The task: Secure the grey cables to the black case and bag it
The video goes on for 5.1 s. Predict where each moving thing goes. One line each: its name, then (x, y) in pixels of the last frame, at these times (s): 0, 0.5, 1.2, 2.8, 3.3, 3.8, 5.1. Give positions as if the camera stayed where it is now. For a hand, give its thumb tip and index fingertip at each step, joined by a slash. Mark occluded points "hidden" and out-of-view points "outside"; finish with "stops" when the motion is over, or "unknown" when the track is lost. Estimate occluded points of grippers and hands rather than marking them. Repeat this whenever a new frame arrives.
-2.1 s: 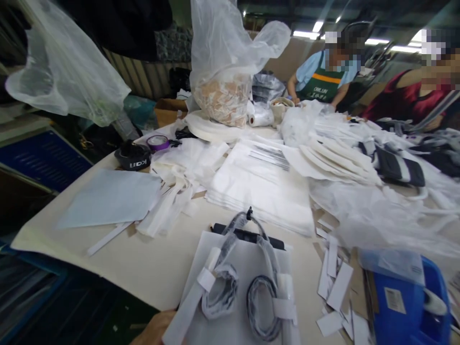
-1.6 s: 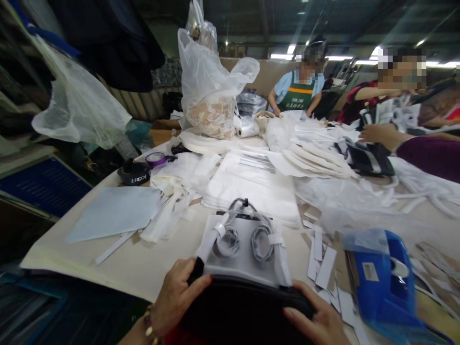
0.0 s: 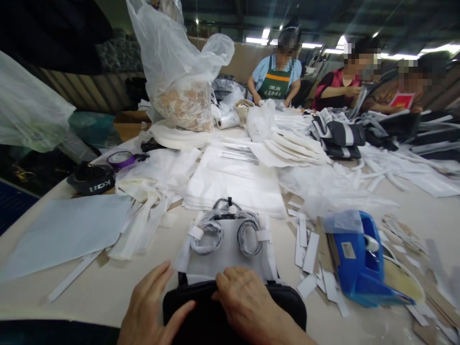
black case with coiled grey cables: (231, 280) (233, 280) (231, 273) (221, 226) (220, 216) (220, 227) hidden
left hand: (192, 297)/(184, 269) (232, 289)/(223, 280) (235, 274)/(223, 273) (278, 231)/(267, 211) unknown
right hand: (215, 292)/(219, 291) (278, 260)/(275, 248) (269, 258)/(271, 249) (264, 208)/(267, 217) (253, 213)/(263, 220) (257, 207)/(265, 219) (220, 159)/(218, 156)

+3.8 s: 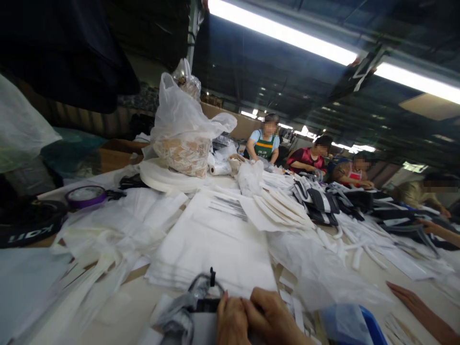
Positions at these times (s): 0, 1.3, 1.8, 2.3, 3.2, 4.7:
black case with coiled grey cables: (190, 326) hidden outside outside outside outside
right hand: (246, 294)/(256, 314) (218, 247)/(215, 240) (212, 243)/(210, 240) (167, 276)/(164, 289) (148, 302)/(159, 311) (141, 302)/(156, 321)

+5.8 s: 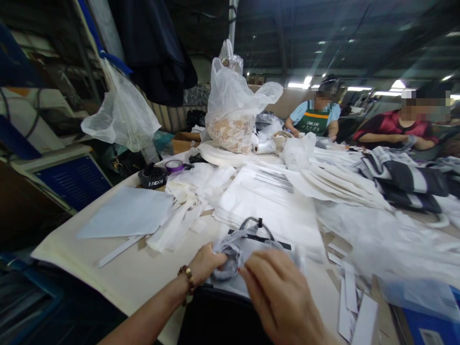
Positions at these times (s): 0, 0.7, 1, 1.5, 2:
black case with coiled grey cables: (234, 292) (252, 297) (247, 290) (242, 276) (249, 281)
left hand: (224, 258)/(224, 257) (275, 236)/(265, 240) (281, 234)/(266, 239) (283, 233)/(270, 237) (278, 237)/(273, 246)
right hand: (246, 275)/(243, 283) (253, 315)/(242, 297) (276, 294)/(269, 287) (253, 211)/(255, 214) (247, 201)/(250, 204)

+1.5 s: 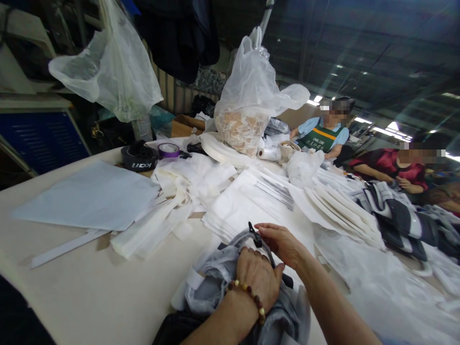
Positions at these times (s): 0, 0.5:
left hand: (284, 263)/(266, 261) (277, 266)/(267, 273)
right hand: (255, 230)/(255, 232) (247, 212)/(249, 217)

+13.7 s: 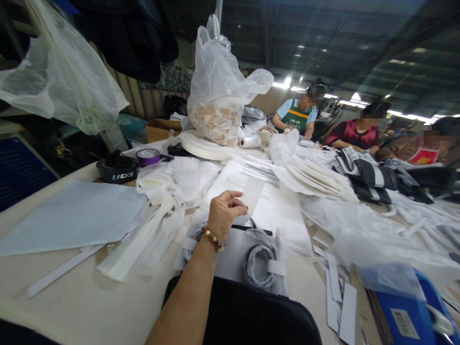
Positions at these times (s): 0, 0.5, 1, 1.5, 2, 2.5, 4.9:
translucent white wrapping strip: (250, 198) (255, 200) (252, 201) (254, 211) (243, 286) (239, 290) (233, 301)
left hand: (249, 208)/(243, 195) (252, 211)/(247, 200) (251, 212)/(248, 201) (254, 215)/(251, 223) (240, 281)/(244, 292) (236, 292)/(239, 300) (228, 341)/outside

